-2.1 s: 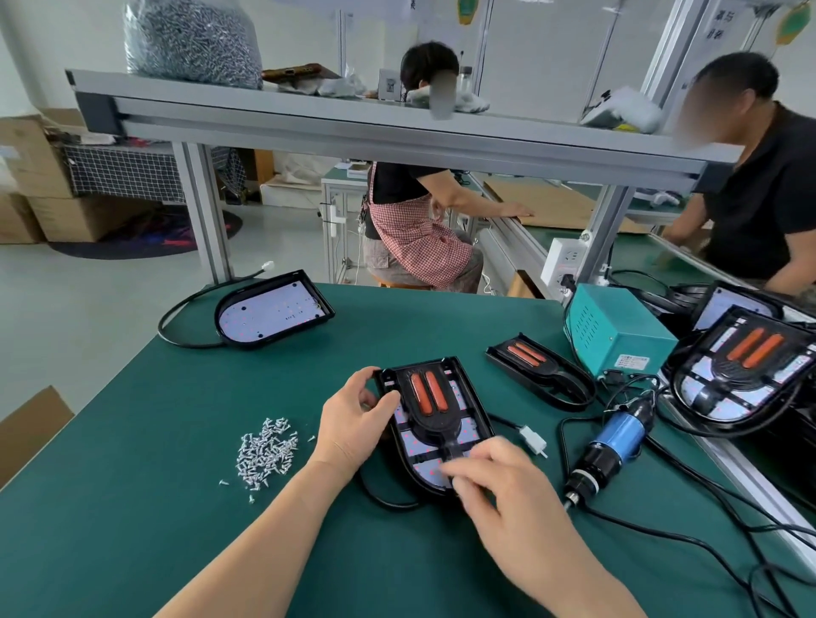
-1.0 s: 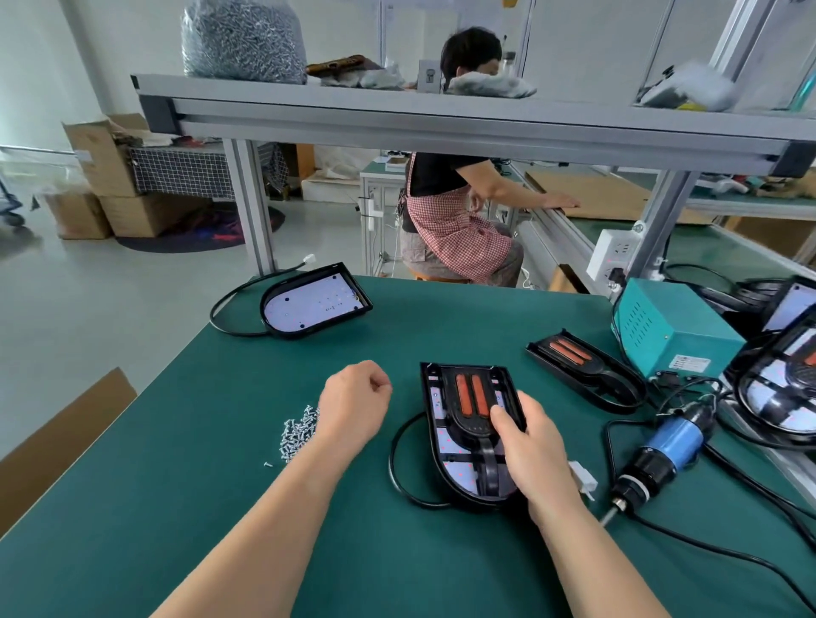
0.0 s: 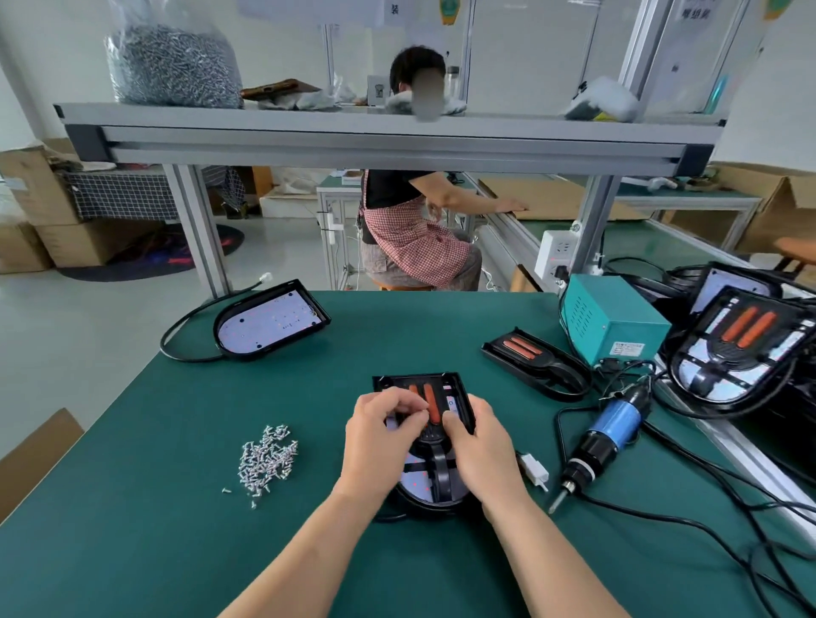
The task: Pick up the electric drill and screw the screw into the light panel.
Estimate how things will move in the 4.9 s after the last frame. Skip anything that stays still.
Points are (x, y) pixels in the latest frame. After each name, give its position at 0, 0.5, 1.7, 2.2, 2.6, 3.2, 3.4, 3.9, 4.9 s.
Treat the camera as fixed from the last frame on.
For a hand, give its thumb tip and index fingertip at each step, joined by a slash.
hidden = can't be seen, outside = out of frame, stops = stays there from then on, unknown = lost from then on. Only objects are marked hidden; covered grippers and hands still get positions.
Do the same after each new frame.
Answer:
blue and black electric drill: (611, 431) (588, 463) (576, 393) (525, 363) (533, 357) (529, 337) (532, 342) stops
left hand: (421, 415)/(428, 411) (422, 416)/(432, 415) (423, 407)/(435, 413) (424, 408)/(439, 400) (425, 407)/(433, 407) (425, 407)/(434, 405) (424, 408)/(431, 398) stops
right hand: (450, 409)/(445, 404) (574, 394)/(613, 382) (557, 367)/(553, 370) (536, 328)/(525, 333) (536, 319)/(521, 326) (538, 296)/(525, 299) (549, 302)/(533, 303) (529, 307)/(532, 318) (530, 305)/(528, 320)

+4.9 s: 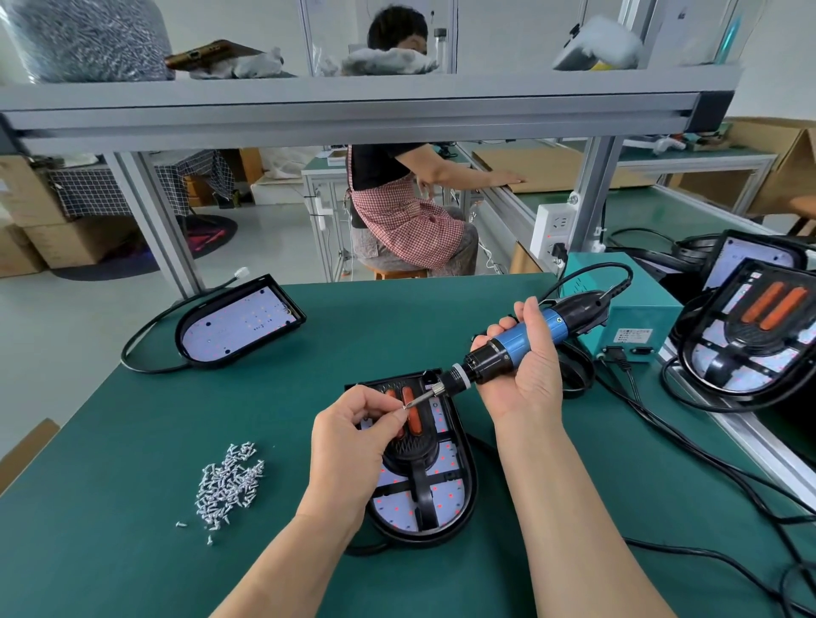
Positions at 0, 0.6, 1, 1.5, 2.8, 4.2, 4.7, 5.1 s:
blue and black electric drill: (522, 343) (520, 343) (517, 346) (526, 331) (520, 277) (484, 282) (575, 349) (546, 402)
small silver screw: (407, 406) (407, 406) (408, 406) (410, 401) (447, 390) (441, 393) hidden hidden
left hand: (402, 415)/(402, 408) (401, 415)/(401, 410) (402, 415)/(405, 408) (392, 418)/(373, 366) (422, 417)/(391, 384) (420, 415)/(390, 380) (420, 413)/(376, 376) (377, 392)/(342, 383)
right hand: (517, 295)/(516, 312) (516, 299)/(514, 313) (511, 301)/(510, 318) (538, 289)/(527, 297) (494, 252)/(506, 259) (443, 275)/(463, 271) (577, 302)/(566, 303) (551, 355)/(539, 361)

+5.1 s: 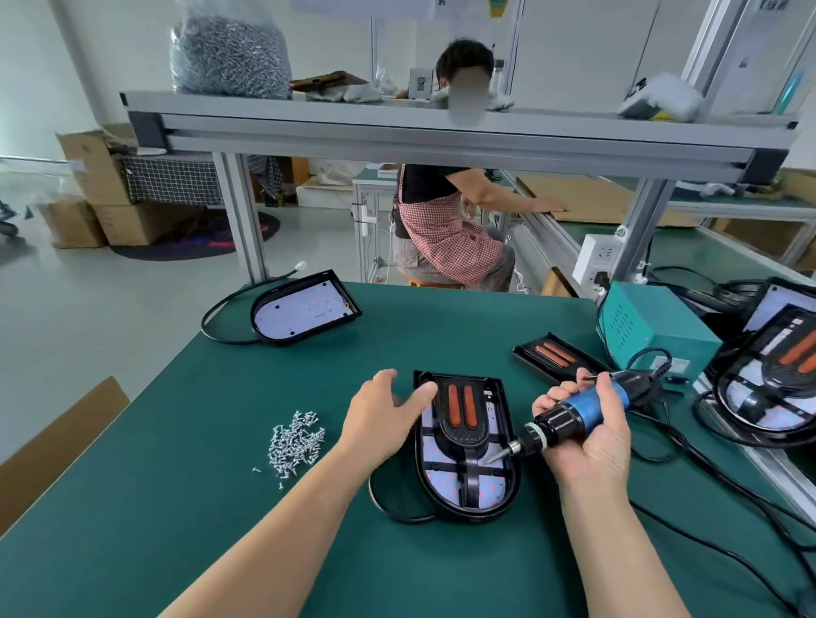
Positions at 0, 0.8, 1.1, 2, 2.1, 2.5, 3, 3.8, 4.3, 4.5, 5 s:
blue and black electric drill: (583, 412) (574, 409) (576, 407) (574, 407) (574, 407) (587, 409) (586, 410) (573, 376) (507, 369) (520, 368) (572, 356)
left hand: (429, 383)/(393, 373) (317, 425)/(312, 427) (295, 411)/(299, 419) (303, 412)/(325, 413) (322, 400)/(340, 404) (416, 426)/(436, 433) (455, 471)/(443, 471) (412, 424)/(410, 426) (422, 460)/(420, 433) (424, 456)/(422, 430) (441, 488)/(455, 454)
right hand: (591, 369)/(579, 374) (580, 369)/(568, 375) (582, 367)/(569, 374) (581, 369)/(567, 373) (581, 368)/(568, 373) (593, 370)/(583, 374) (592, 372)/(583, 378) (559, 335)/(559, 333) (467, 354)/(475, 337) (483, 345)/(490, 331) (553, 310)/(563, 318)

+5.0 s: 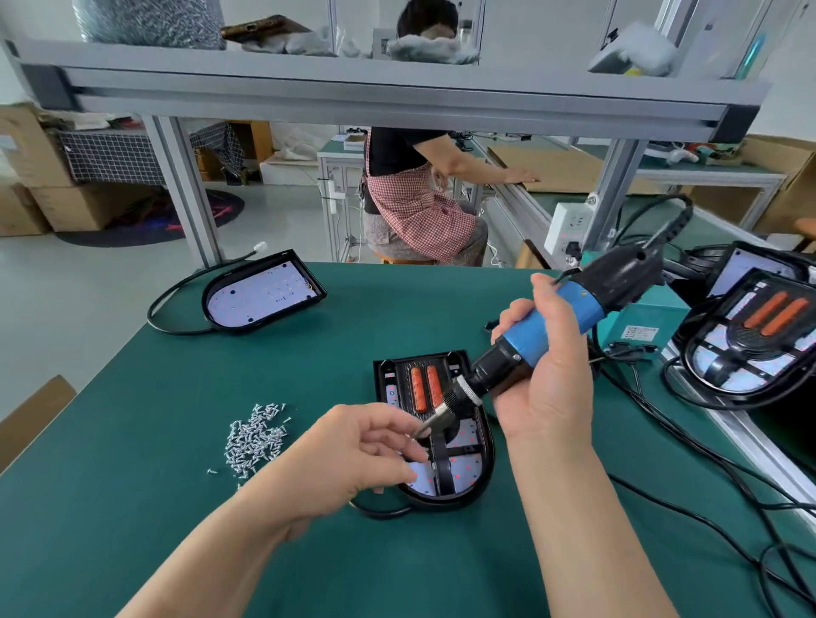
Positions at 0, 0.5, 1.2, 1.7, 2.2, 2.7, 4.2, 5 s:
blue and black electric drill: (546, 330) (571, 342) (586, 349) (594, 359) (600, 361) (602, 363) (610, 330) (548, 319)
small silver screw: hidden (427, 429) (435, 425) (437, 421) (437, 422) (439, 428) (472, 431) (480, 442)
left hand: (412, 476)/(427, 439) (419, 434)/(423, 436) (433, 431)/(438, 433) (435, 429)/(442, 433) (434, 434)/(441, 428) (435, 438)/(445, 433) (401, 392)/(362, 387) (444, 415)/(413, 405)
right hand: (525, 281)/(537, 290) (563, 292)/(570, 299) (585, 301)/(586, 307) (591, 314)/(599, 321) (602, 312)/(605, 321) (605, 315)/(607, 323) (595, 285)/(608, 291) (513, 292)/(526, 293)

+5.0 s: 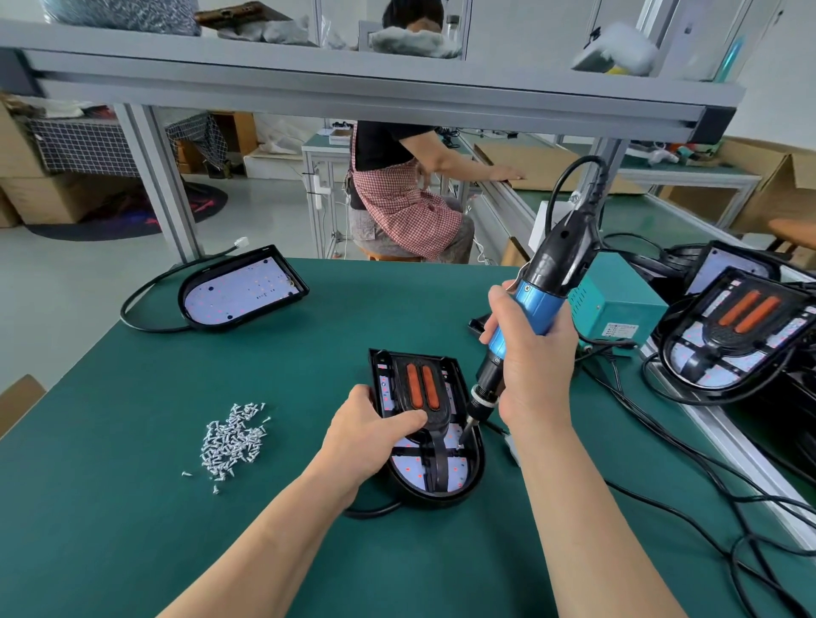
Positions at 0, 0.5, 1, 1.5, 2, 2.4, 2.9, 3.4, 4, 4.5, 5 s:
blue and black electric drill: (529, 317) (534, 321) (528, 322) (522, 325) (563, 347) (529, 366) (528, 367) (527, 368) (538, 370) stops
left hand: (426, 414)/(396, 404) (426, 415)/(398, 405) (427, 414)/(402, 403) (428, 417)/(404, 404) (429, 417)/(402, 403) (365, 382)/(345, 390) (275, 405)/(265, 407) (253, 397)/(257, 404) (418, 425)/(425, 397) (428, 422)/(434, 397) (427, 425)/(441, 400)
right hand: (494, 290)/(507, 292) (500, 296)/(512, 296) (492, 306)/(509, 307) (482, 314)/(498, 313) (554, 304)/(553, 310) (530, 323)/(523, 334) (527, 326)/(521, 336) (527, 326)/(522, 336) (542, 327)/(535, 337) stops

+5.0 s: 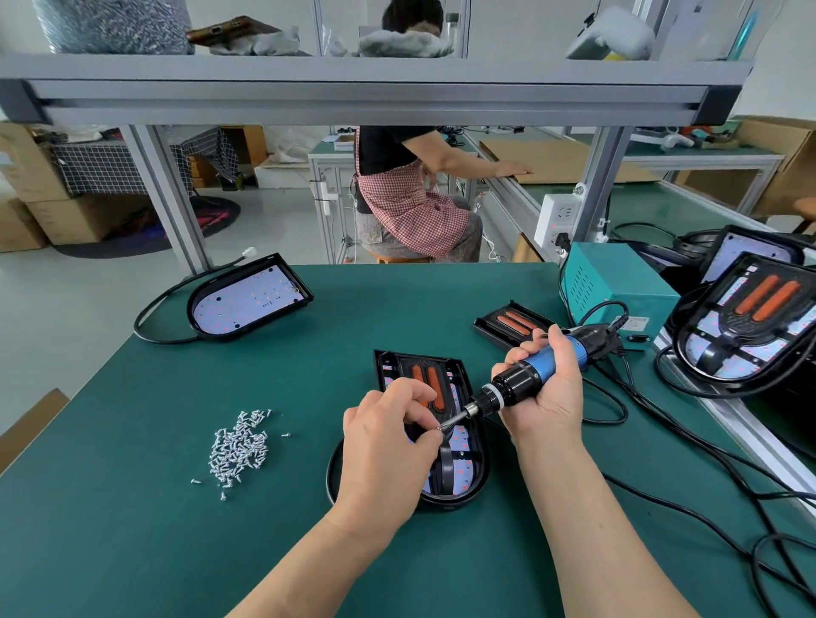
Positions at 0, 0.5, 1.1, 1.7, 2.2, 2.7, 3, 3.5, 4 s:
blue and black electric drill: (542, 364) (540, 367) (539, 368) (524, 338) (479, 315) (454, 311) (439, 315) (428, 320) (442, 322)
small silver screw: (440, 428) (439, 427) (432, 429) (414, 455) (398, 447) (392, 452) (385, 452) (384, 457) hidden
left hand: (430, 427)/(440, 402) (417, 436)/(440, 406) (443, 430)/(436, 384) (407, 391)/(380, 411) (403, 392)/(378, 407) stops
right hand: (543, 322)/(536, 333) (540, 323)/(534, 334) (540, 325)/(535, 335) (504, 297)/(510, 306) (447, 285)/(457, 288) (413, 293)/(427, 291) (393, 303)/(406, 295) (377, 317)/(397, 317) (399, 309)/(400, 290)

